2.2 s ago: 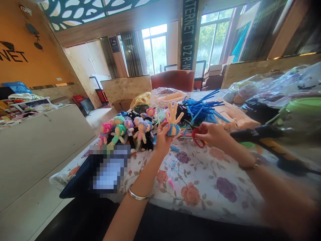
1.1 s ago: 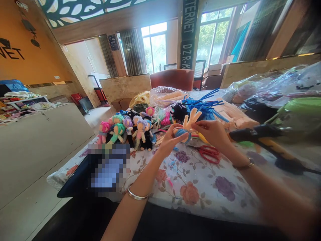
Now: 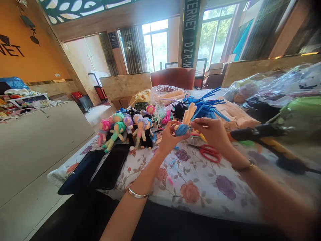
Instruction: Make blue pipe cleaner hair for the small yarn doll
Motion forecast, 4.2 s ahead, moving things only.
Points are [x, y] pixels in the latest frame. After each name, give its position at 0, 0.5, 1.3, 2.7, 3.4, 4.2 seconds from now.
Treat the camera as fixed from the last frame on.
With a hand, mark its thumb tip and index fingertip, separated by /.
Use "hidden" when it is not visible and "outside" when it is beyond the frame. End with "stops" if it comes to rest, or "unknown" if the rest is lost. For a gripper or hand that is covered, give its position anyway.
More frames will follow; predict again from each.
small yarn doll with blue hair: [184, 125] [187, 127] [165, 120] [172, 122] [179, 123] [187, 127]
light blue pipe cleaner: hidden hidden [192, 119] [196, 115] [206, 111] [181, 98]
left hand: [190, 136]/[180, 124] [193, 139]/[183, 126] [167, 120]/[164, 121] [165, 119]/[164, 116] [174, 122]/[173, 117] [183, 129]/[183, 123]
right hand: [190, 123]/[190, 126] [187, 126]/[188, 129] [197, 124]/[202, 128] [188, 129]/[184, 125] [199, 121]/[197, 119] [192, 124]/[191, 125]

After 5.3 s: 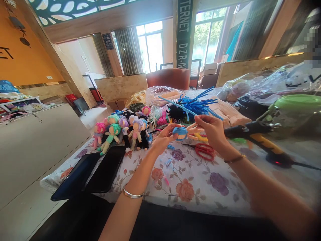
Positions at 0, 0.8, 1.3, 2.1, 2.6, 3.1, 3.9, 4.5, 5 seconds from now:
small yarn doll with blue hair: [184, 133] [172, 129] [175, 128] [178, 128] [178, 127] [178, 127] [173, 124] [177, 127] [177, 128]
light blue pipe cleaner: [180, 106] [193, 108] [193, 113] [197, 115] [199, 115] [199, 118] [190, 123] [192, 122] [184, 125]
left hand: [181, 135]/[182, 127] [165, 124]/[165, 121] [168, 123]/[171, 121] [177, 127]/[177, 121] [176, 126]/[176, 121] [176, 125]/[175, 121] [171, 123]/[168, 119] [174, 125]/[173, 120] [175, 125]/[175, 121]
right hand: [194, 116]/[195, 119] [202, 114]/[200, 114] [185, 124]/[184, 125] [183, 126]/[183, 124] [182, 127]/[181, 124] [184, 126]/[185, 124] [178, 133]/[178, 130] [183, 128]/[182, 129] [182, 129]/[181, 130]

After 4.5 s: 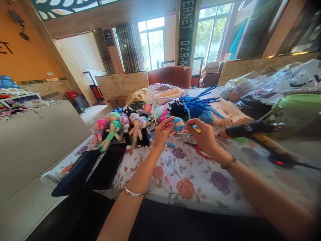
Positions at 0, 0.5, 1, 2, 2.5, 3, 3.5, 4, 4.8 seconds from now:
light blue pipe cleaner: [194, 120] [186, 123] [192, 123] [203, 123] [205, 126] [206, 127] [205, 128] [202, 129] [205, 125]
left hand: [176, 123]/[175, 118] [177, 123]/[177, 118] [177, 123]/[176, 119] [173, 123]/[172, 116] [174, 122]/[174, 116] [178, 127]/[176, 115] [177, 127]/[172, 117] [172, 122]/[167, 113] [178, 128]/[172, 114]
right hand: [185, 126]/[184, 127] [184, 127]/[182, 128] [183, 128]/[181, 129] [187, 123]/[185, 124] [185, 125]/[184, 125] [184, 123]/[185, 124] [184, 123]/[183, 125] [179, 131]/[184, 132] [183, 125]/[183, 128]

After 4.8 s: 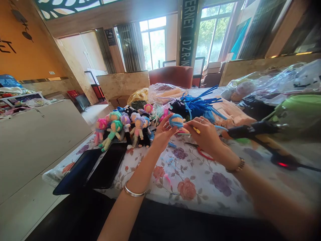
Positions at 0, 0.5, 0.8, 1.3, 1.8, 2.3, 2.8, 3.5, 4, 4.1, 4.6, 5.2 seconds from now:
light blue pipe cleaner: [207, 126] [220, 132] [223, 129] [222, 129] [222, 129] [221, 130] [221, 131] [221, 131] [220, 134] [219, 134] [201, 124] [206, 128]
left hand: [179, 128]/[173, 114] [182, 129]/[177, 116] [183, 130]/[178, 117] [183, 130]/[179, 117] [178, 124]/[178, 117] [176, 122]/[178, 116] [176, 122]/[177, 116] [176, 122]/[176, 116] [175, 121]/[174, 116] stops
right hand: [184, 126]/[184, 128] [186, 126]/[184, 126] [190, 126]/[182, 125] [193, 126]/[181, 126] [192, 126]/[180, 126] [190, 127]/[179, 125] [190, 127]/[180, 125] [188, 127]/[180, 125] stops

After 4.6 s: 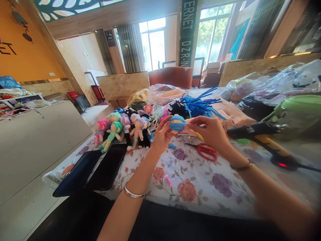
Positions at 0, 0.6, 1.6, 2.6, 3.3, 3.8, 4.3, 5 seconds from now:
small yarn doll with blue hair: [179, 124] [179, 125] [184, 127] [178, 127] [172, 125] [174, 132] [175, 134] [175, 134]
light blue pipe cleaner: [201, 125] [206, 129] [223, 139] [221, 137] [221, 136] [215, 135] [212, 133] [188, 117]
left hand: [172, 122]/[172, 116] [172, 123]/[172, 115] [179, 125]/[179, 120] [175, 123]/[174, 120] [165, 122]/[165, 119] [168, 128]/[165, 123] [181, 131]/[182, 130] [169, 127]/[171, 129]
right hand: [187, 124]/[189, 125] [187, 127]/[188, 127] [191, 128]/[189, 130] [193, 127]/[193, 129] [196, 128]/[196, 129] [191, 131]/[191, 134] [188, 133]/[189, 137] [203, 151]/[210, 153]

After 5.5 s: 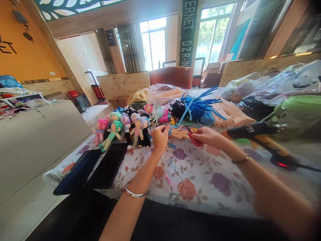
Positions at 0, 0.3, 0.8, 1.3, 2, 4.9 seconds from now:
red-handled scissors: [193, 137] [189, 138] [186, 137] [186, 138] [186, 138] [198, 147]
light blue pipe cleaner: [185, 114] [182, 112] [184, 110] [188, 111] [192, 110] [192, 117]
left hand: [169, 124]/[170, 128] [168, 124]/[170, 126] [170, 124]/[171, 126] [171, 124]/[172, 126] [173, 125]/[174, 126] [173, 129]/[176, 130]
right hand: [189, 135]/[199, 144] [182, 135]/[190, 144] [181, 132]/[187, 143] [180, 135]/[186, 142] [179, 133]/[186, 141] [199, 133]/[198, 150]

